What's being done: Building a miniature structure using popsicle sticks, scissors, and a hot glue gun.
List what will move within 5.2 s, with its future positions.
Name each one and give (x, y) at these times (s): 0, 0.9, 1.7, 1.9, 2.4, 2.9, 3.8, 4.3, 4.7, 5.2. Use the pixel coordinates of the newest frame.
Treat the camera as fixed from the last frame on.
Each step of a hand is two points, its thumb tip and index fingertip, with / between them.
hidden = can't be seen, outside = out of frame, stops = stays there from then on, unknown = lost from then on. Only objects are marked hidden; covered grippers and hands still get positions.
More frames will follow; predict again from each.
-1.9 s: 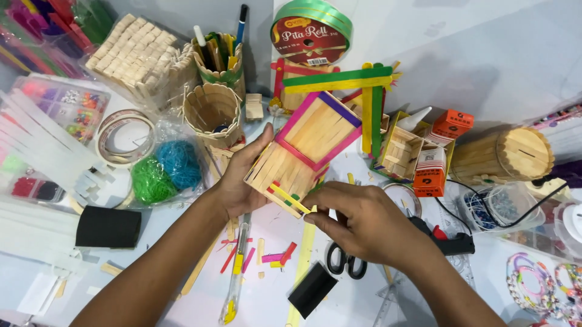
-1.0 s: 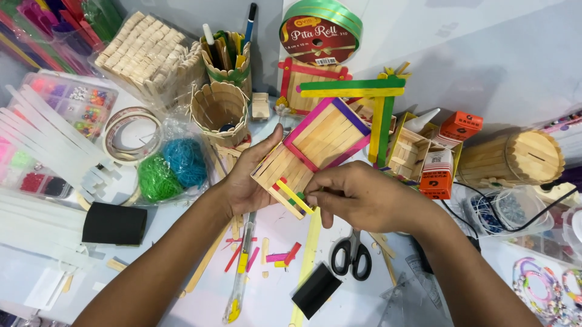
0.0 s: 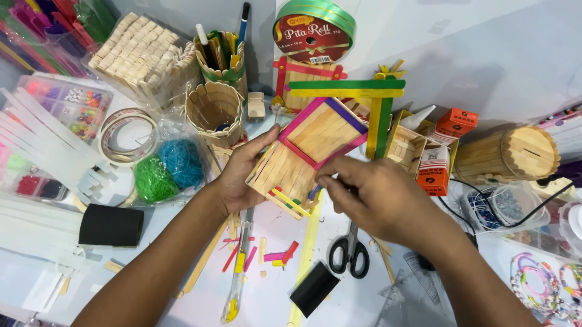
popsicle stick house with green and yellow roof: (311, 150) (307, 149) (308, 147) (308, 149) (307, 161) (314, 178) (329, 196) (331, 189) stops
left hand: (277, 129)/(311, 144) (275, 126)/(312, 143) (273, 126)/(312, 145) (273, 125)/(316, 141) (267, 137)/(308, 137) (274, 157)/(317, 131) (298, 198)/(324, 133) (294, 188)/(318, 127) (297, 191)/(319, 127) (293, 189)/(318, 133)
right hand: (325, 186)/(323, 185) (309, 213)/(306, 201) (306, 223)/(299, 209) (305, 223)/(301, 212) (305, 229)/(300, 217) (309, 230)/(306, 218) (347, 236)/(323, 226) (342, 237)/(315, 224) (336, 245)/(315, 223) (340, 235)/(333, 221)

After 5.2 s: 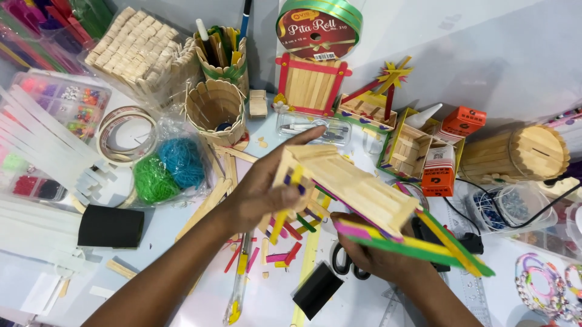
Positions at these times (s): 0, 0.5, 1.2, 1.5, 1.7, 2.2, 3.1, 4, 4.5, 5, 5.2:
popsicle stick house with green and yellow roof: (341, 193) (335, 186) (331, 188) (312, 167) (310, 163) (303, 156) stops
small purple stick piece: hidden hidden hidden (325, 214) (341, 220) (370, 233) (369, 249) (365, 248) (336, 196) (330, 174) (333, 163)
left hand: (298, 192)/(322, 133) (277, 172)/(316, 126) (303, 168)/(326, 141) (295, 165)/(302, 155) (296, 157)/(290, 152) (283, 176)/(250, 191) (371, 254)/(375, 254) (369, 256)/(368, 250) (333, 208)/(332, 194) (326, 183)/(324, 172) (329, 174)/(329, 162)
right hand: (344, 236)/(337, 222) (335, 237)/(328, 228) (320, 225)/(318, 217) (342, 215)/(333, 205) (360, 219)/(351, 208) (391, 230)/(384, 221) (379, 250)/(368, 236) (372, 251)/(368, 236) (373, 228)/(375, 217) (355, 237)/(360, 229) (312, 261)/(313, 256)

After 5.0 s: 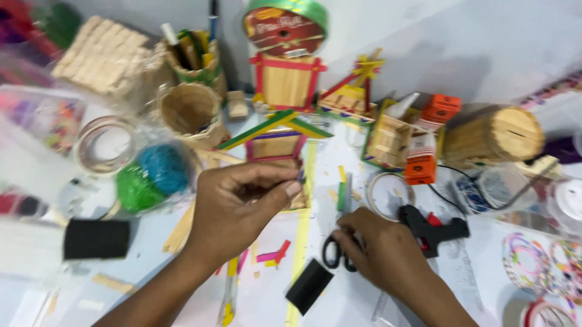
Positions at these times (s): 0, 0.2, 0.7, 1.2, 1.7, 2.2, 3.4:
small purple stick piece: (301, 175) (302, 165) (287, 178) (282, 177) (311, 210) (318, 219) (322, 219)
clear and yellow utility knife: (232, 271) (232, 271) (267, 260) (306, 249) (337, 232) (335, 233) (344, 228)
left hand: (298, 185)/(295, 174) (299, 176)/(298, 164) (282, 189)/(285, 177) (276, 193)/(279, 172) (302, 219)/(312, 204) (306, 228)/(317, 213) (308, 230)/(318, 215)
right hand: (337, 235)/(341, 227) (295, 263)/(296, 257) (231, 264)/(241, 267) (314, 254)/(308, 221) (332, 238)/(329, 207) (330, 236)/(330, 210) (339, 235)/(340, 207)

